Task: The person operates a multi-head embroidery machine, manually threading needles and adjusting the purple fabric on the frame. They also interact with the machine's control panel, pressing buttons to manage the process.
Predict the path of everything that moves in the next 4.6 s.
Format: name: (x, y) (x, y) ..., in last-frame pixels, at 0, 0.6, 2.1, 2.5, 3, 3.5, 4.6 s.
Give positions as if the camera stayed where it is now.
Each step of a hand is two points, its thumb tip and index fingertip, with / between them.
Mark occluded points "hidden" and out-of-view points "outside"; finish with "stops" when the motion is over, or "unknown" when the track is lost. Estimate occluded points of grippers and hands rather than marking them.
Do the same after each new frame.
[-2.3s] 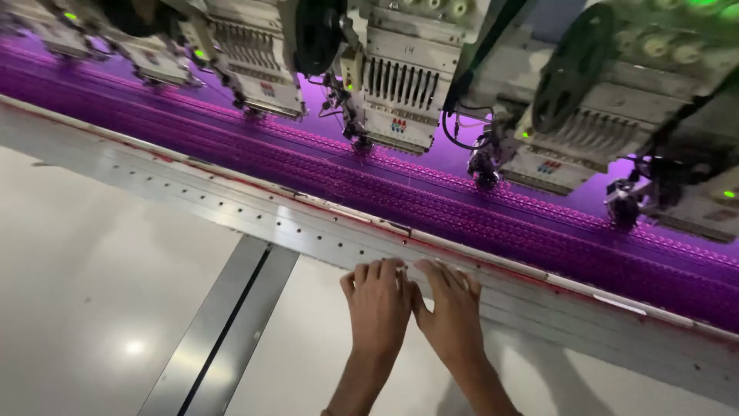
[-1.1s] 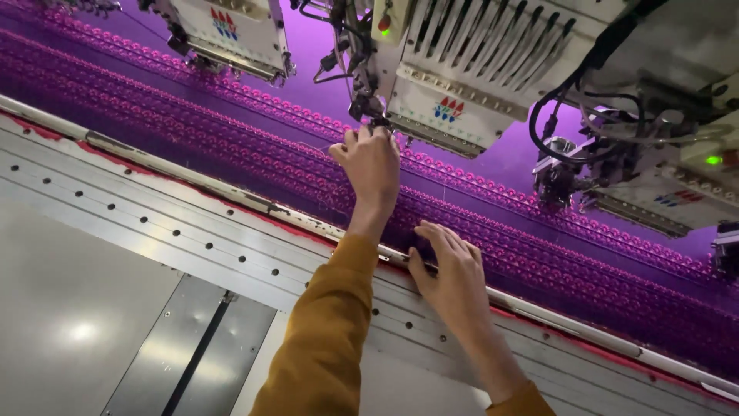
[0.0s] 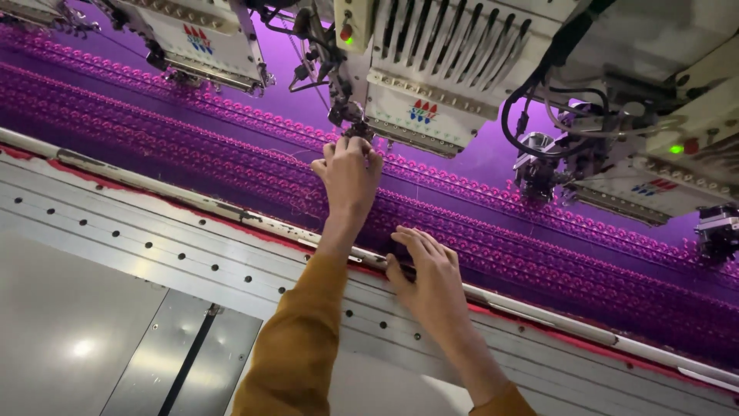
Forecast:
thin pink thread: (369, 146) (370, 134) (368, 126) hidden hidden hidden hidden
left hand: (372, 157)/(368, 154) (386, 138)/(384, 142) (381, 133)/(381, 132) (384, 172)/(377, 178) (473, 205)/(471, 200) (468, 172)/(473, 157) (465, 174)/(464, 167)
right hand: (389, 263)/(391, 240) (385, 264)/(389, 240) (380, 259)/(379, 239) (393, 267)/(396, 252) (507, 285)/(512, 272) (483, 285)/(495, 260) (466, 295)/(485, 265)

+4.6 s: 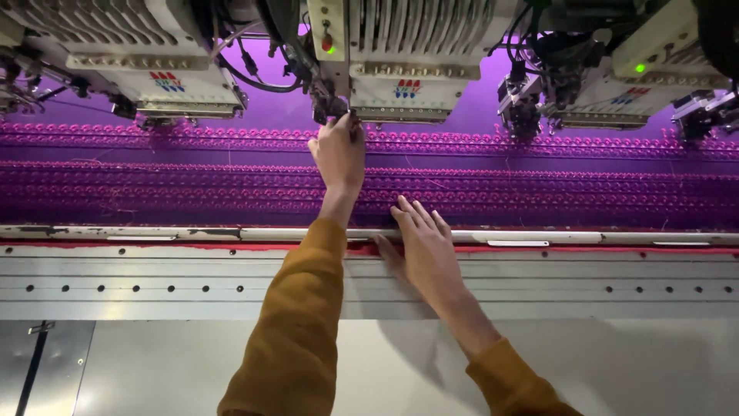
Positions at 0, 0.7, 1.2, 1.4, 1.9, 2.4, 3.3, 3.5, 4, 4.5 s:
thin pink thread: (352, 120) (360, 136) (362, 109) hidden hidden hidden hidden hidden hidden hidden
left hand: (358, 127)/(356, 120) (365, 144)/(366, 140) (377, 114)/(381, 108) (383, 152)/(385, 142) (372, 251)/(351, 223) (376, 328)/(336, 301) outside/(412, 413) outside/(436, 401) (434, 231)/(421, 251) (437, 125)/(436, 119)
right hand: (377, 242)/(390, 209) (377, 242)/(388, 210) (380, 238)/(390, 206) (388, 232)/(395, 204) (406, 246)/(414, 214) (411, 318)/(419, 286) outside/(538, 397) outside/(529, 387) (463, 251)/(466, 242) (452, 227)/(468, 201)

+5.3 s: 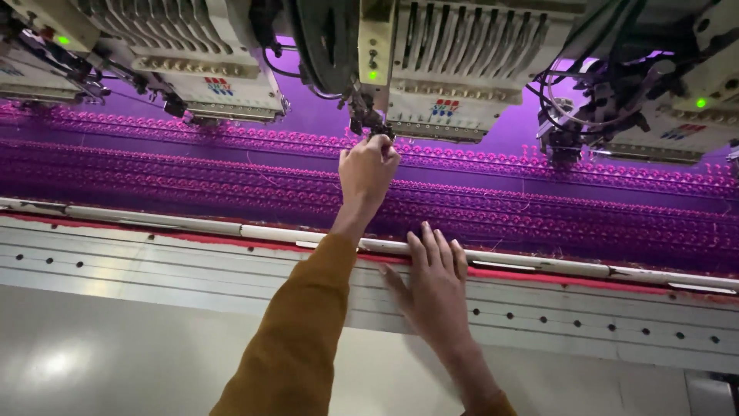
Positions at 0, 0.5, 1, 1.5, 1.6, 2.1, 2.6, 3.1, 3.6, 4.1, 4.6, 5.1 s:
thin pink thread: (387, 141) (387, 123) hidden hidden hidden hidden hidden hidden hidden hidden hidden hidden
thin pink thread: hidden hidden hidden (514, 136) (506, 134) (489, 134) (508, 175) (535, 141) (541, 149) hidden hidden hidden
left hand: (387, 150)/(392, 147) (393, 131)/(396, 138) (479, 196)/(475, 193) (509, 147)/(514, 136) (503, 144)/(508, 135) (484, 143)/(483, 142) (513, 214)/(516, 210) (531, 203)/(533, 205) (519, 216)/(530, 205) (394, 306)/(403, 311) outside outside
right hand: (383, 270)/(410, 236) (368, 270)/(400, 237) (483, 229)/(490, 220) (470, 232)/(480, 212) (464, 235)/(475, 211) (454, 233)/(457, 212) (516, 157)/(513, 177) (553, 127)/(554, 137) (548, 158)/(544, 158) (441, 251)/(446, 258) outside outside

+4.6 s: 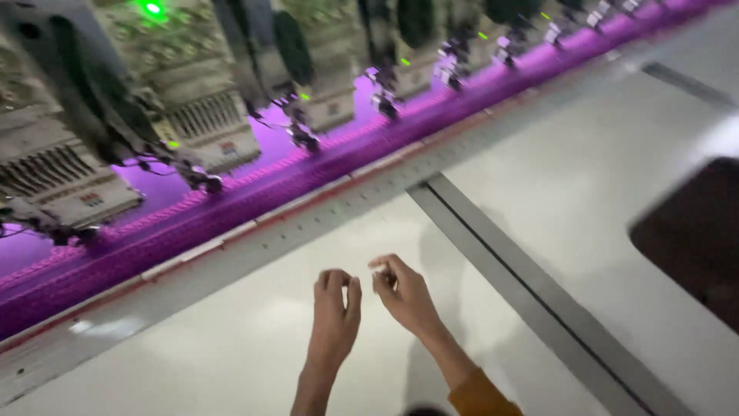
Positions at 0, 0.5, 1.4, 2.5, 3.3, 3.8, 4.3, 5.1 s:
thin pink thread: hidden hidden hidden hidden hidden hidden (401, 129) (421, 135)
left hand: (353, 281)/(353, 290) (421, 370)/(415, 362) outside (665, 360)/(647, 353) (573, 239)/(570, 242) (497, 181)/(491, 184) (408, 137)/(405, 135) (414, 132)/(412, 132)
right hand: (375, 277)/(371, 271) (451, 351)/(452, 328) outside (716, 364)/(710, 339) (582, 222)/(571, 212) (510, 175)/(503, 165) (450, 152)/(445, 142) (428, 133)/(423, 131)

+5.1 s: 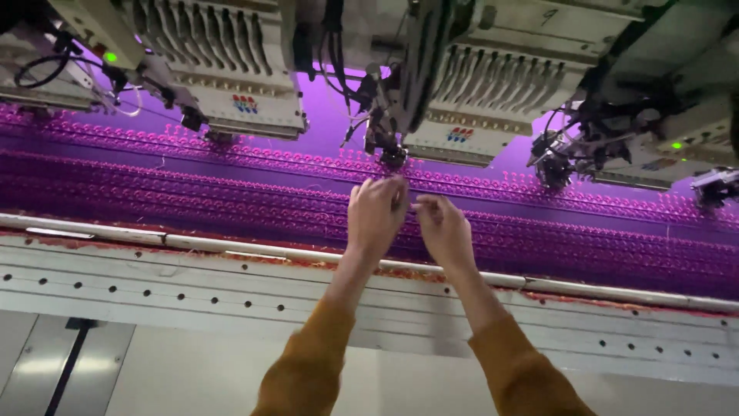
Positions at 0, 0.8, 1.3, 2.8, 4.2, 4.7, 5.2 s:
thin pink thread: (410, 203) (408, 167) hidden hidden hidden hidden hidden
thin pink thread: hidden hidden hidden hidden hidden (536, 159) (505, 160)
left hand: (404, 193)/(406, 191) (397, 242)/(402, 241) (452, 297)/(436, 305) (423, 164)/(420, 163) (456, 181)/(454, 191) (534, 169)/(532, 165) (506, 166)/(502, 165)
right hand: (416, 208)/(416, 201) (414, 159)/(413, 162) (488, 234)/(478, 235) (424, 267)/(444, 237) (418, 279)/(416, 266) (491, 263)/(491, 253) (478, 270)/(484, 250)

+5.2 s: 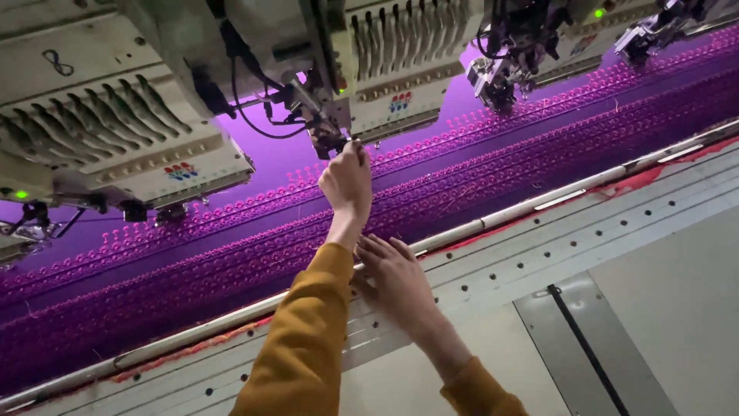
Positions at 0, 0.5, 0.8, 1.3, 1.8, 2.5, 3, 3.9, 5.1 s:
thin pink thread: (357, 146) (377, 187) (377, 164) (381, 163) hidden hidden hidden hidden hidden
thin pink thread: hidden hidden hidden hidden hidden (433, 117) (453, 138) (461, 116) hidden
left hand: (360, 152)/(359, 151) (398, 211)/(396, 205) (392, 211)/(396, 196) (391, 209)/(395, 197) (464, 208)/(456, 204) (432, 128)/(429, 127) (455, 159)/(454, 156) (460, 151)/(463, 150) (448, 381)/(436, 333)
right hand: (348, 276)/(352, 252) (382, 172)/(376, 182) (388, 145)/(392, 157) (377, 160)/(373, 154) (490, 178)/(482, 174) (463, 166)/(457, 161) (458, 128)/(455, 135) (473, 113)/(469, 116) (470, 391)/(481, 348)

